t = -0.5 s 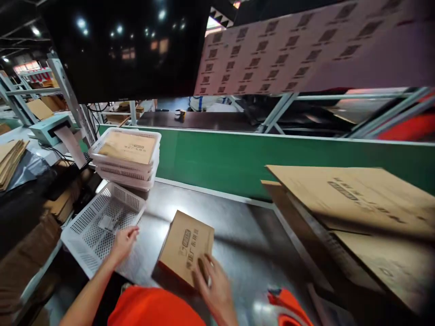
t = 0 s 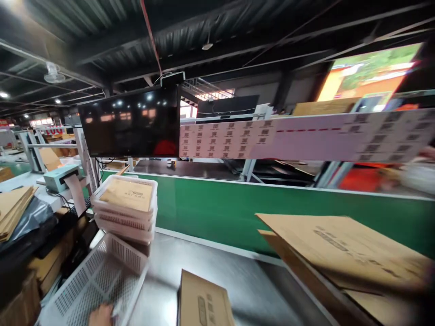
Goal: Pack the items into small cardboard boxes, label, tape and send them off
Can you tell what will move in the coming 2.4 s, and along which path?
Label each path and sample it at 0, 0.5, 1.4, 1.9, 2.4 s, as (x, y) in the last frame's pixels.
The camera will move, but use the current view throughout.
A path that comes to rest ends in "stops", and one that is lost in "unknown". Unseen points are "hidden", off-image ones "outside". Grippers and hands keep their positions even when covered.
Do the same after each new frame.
small printed cardboard box: outside (218, 323) stops
small red packet: (117, 312) outside outside outside outside

